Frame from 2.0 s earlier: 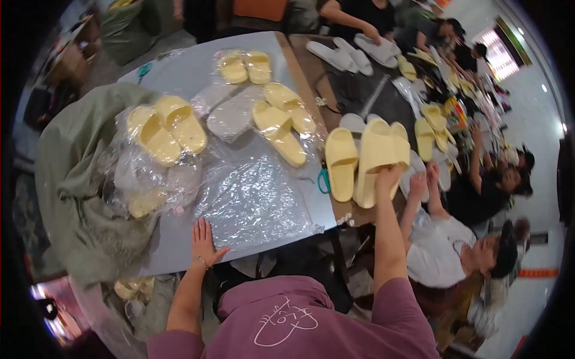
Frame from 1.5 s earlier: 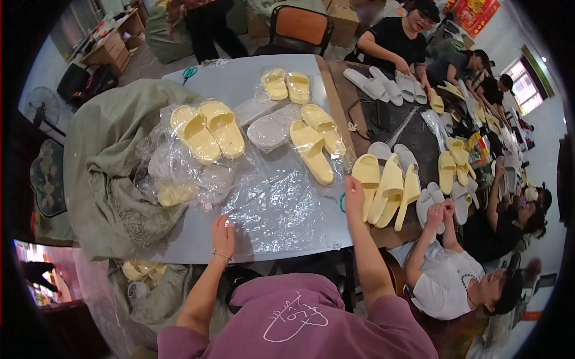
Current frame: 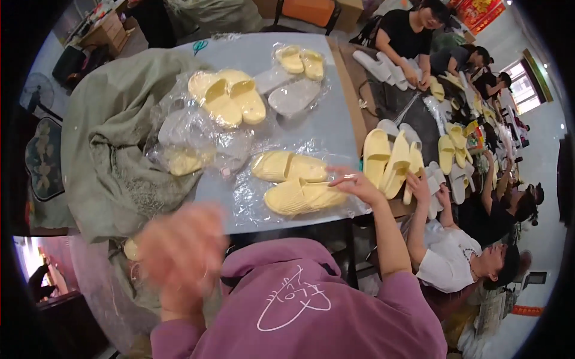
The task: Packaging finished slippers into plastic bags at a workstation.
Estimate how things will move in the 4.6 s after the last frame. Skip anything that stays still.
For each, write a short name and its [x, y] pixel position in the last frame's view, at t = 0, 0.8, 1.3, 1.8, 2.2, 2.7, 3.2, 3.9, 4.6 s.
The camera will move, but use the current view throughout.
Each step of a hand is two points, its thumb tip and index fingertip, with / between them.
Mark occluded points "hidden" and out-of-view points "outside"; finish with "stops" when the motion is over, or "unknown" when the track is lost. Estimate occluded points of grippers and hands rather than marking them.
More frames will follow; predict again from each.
pair of yellow slippers: [298, 182] [292, 188] [338, 197] [390, 201] [307, 201] [333, 180] [315, 202] [281, 196] [281, 196]
clear plastic bag: [301, 183] [290, 186] [312, 192] [298, 183] [279, 174] [279, 174] [281, 172] [283, 185] [283, 185]
left hand: [175, 218]/[183, 241] [238, 191]/[236, 193] [268, 167]/[264, 171] [245, 171]/[241, 172] [250, 198]/[237, 188] [266, 218]/[256, 198] [242, 166]/[240, 172] [248, 213]/[237, 195] [257, 223]/[245, 197]
right hand: [340, 187]/[333, 182] [297, 190]/[287, 184] [339, 202]/[335, 192] [391, 205]/[393, 200] [306, 211]/[313, 203] [338, 181]/[340, 174] [319, 208]/[324, 202] [326, 209]/[331, 198] [319, 212]/[323, 211]

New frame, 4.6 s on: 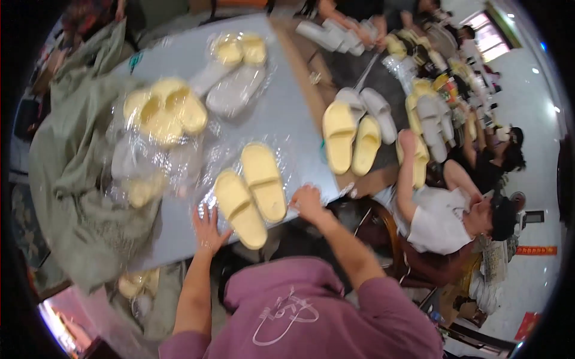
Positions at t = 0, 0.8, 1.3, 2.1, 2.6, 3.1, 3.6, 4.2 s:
left hand: [232, 231]/[213, 208] [233, 235]/[215, 208] [240, 223]/[253, 207] [248, 217]/[263, 204] [246, 218]/[262, 205] [228, 279]/[226, 262] [249, 276]/[252, 263] [215, 258]/[209, 244]
right hand: [292, 205]/[296, 203] [296, 202]/[300, 193] [277, 204]/[278, 201] [278, 207]/[278, 206] [324, 201]/[328, 202] [291, 272]/[279, 257] [270, 279]/[262, 266] [249, 201]/[251, 188]

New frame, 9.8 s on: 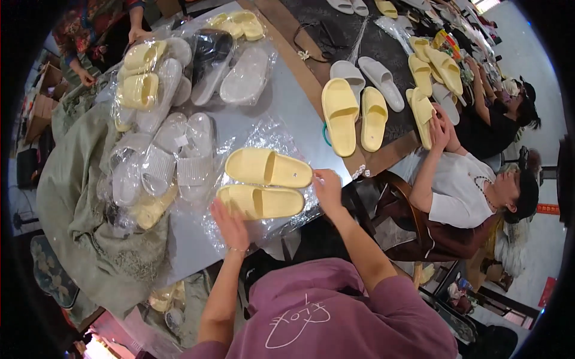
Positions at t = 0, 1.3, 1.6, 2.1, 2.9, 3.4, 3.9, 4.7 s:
pair of yellow ribbed slippers: [264, 185] [264, 186] [259, 191] [257, 181] [374, 102] [372, 109] stops
pair of gray slippers: [180, 157] [180, 157] [180, 157] [180, 157] [180, 157] [180, 157] [172, 162] [126, 261]
clear plastic bag: [181, 159] [181, 159] [181, 159] [181, 159] [181, 159] [181, 159] [175, 164] [146, 238]
left hand: [239, 213]/[220, 198] [255, 191]/[262, 163] [256, 198]/[255, 173] unknown
right hand: [313, 179]/[314, 173] [329, 190]/[333, 189] [323, 184]/[328, 184] [261, 182]/[265, 173] [370, 106]/[376, 105] [260, 218]/[247, 195] [256, 227]/[238, 203] [236, 212]/[230, 190]

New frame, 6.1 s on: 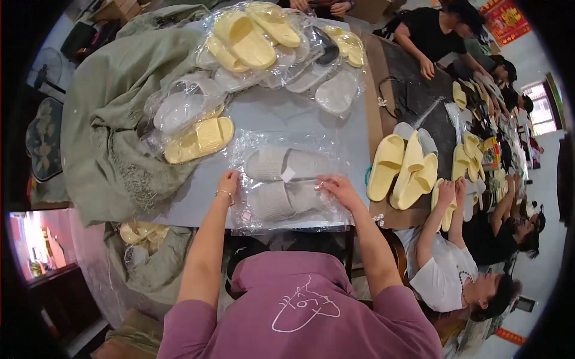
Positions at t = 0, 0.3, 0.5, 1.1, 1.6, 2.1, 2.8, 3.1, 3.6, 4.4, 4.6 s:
pair of gray slippers: [287, 182] [294, 179] [331, 173] [255, 186] [301, 175] [291, 188] [289, 190] [288, 189] [288, 190] [291, 191] [291, 194]
left hand: [236, 170]/[238, 174] [238, 176]/[241, 181] [218, 175]/[224, 178] [248, 185]/[241, 165] [249, 181]/[242, 155] [290, 209]/[294, 180] [288, 211]/[293, 182] [287, 211]/[292, 182] [288, 211]/[291, 181] [280, 199]/[279, 172] [237, 204]/[230, 184]
right hand: [321, 184]/[318, 175] [289, 188]/[285, 174] [333, 179]/[330, 174] [263, 200]/[265, 192] [311, 186]/[311, 176] [323, 187]/[324, 184] [317, 180]/[319, 180] [315, 182]/[317, 181] [316, 182]/[317, 181] [357, 215]/[359, 217] [293, 196]/[291, 186]

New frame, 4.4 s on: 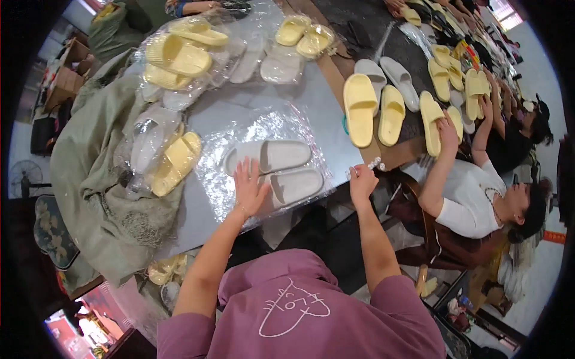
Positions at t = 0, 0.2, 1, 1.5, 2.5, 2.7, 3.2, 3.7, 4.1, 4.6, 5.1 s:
pair of gray slippers: [274, 173] [273, 176] [398, 97] [390, 95] stops
pair of gray slippers: [153, 139] [153, 139] [153, 139] [153, 135] [244, 168] [244, 168] [253, 164] [320, 138] [332, 125] [297, 146] [268, 167]
clear plastic bag: [151, 139] [151, 139] [151, 139] [152, 137] [250, 168] [250, 168] [260, 164] [251, 161] [258, 158] stops
left hand: [267, 185]/[255, 161] [233, 208]/[219, 192] [243, 189]/[226, 173] [142, 163]/[136, 177] [216, 193]/[216, 184] [200, 189]/[191, 182] [210, 177]/[207, 179] [188, 186]/[192, 190] [213, 188]/[206, 186] [233, 177]/[218, 162] [219, 161]/[210, 144]
right hand: [352, 170]/[355, 170] [279, 178]/[273, 169] [404, 107]/[404, 102] [292, 176]/[286, 166] [322, 140]/[320, 146] [306, 155]/[309, 159] [284, 170]/[278, 158] [325, 142]/[323, 133] [346, 143]/[353, 117] [305, 151]/[308, 143] [290, 172]/[286, 162]

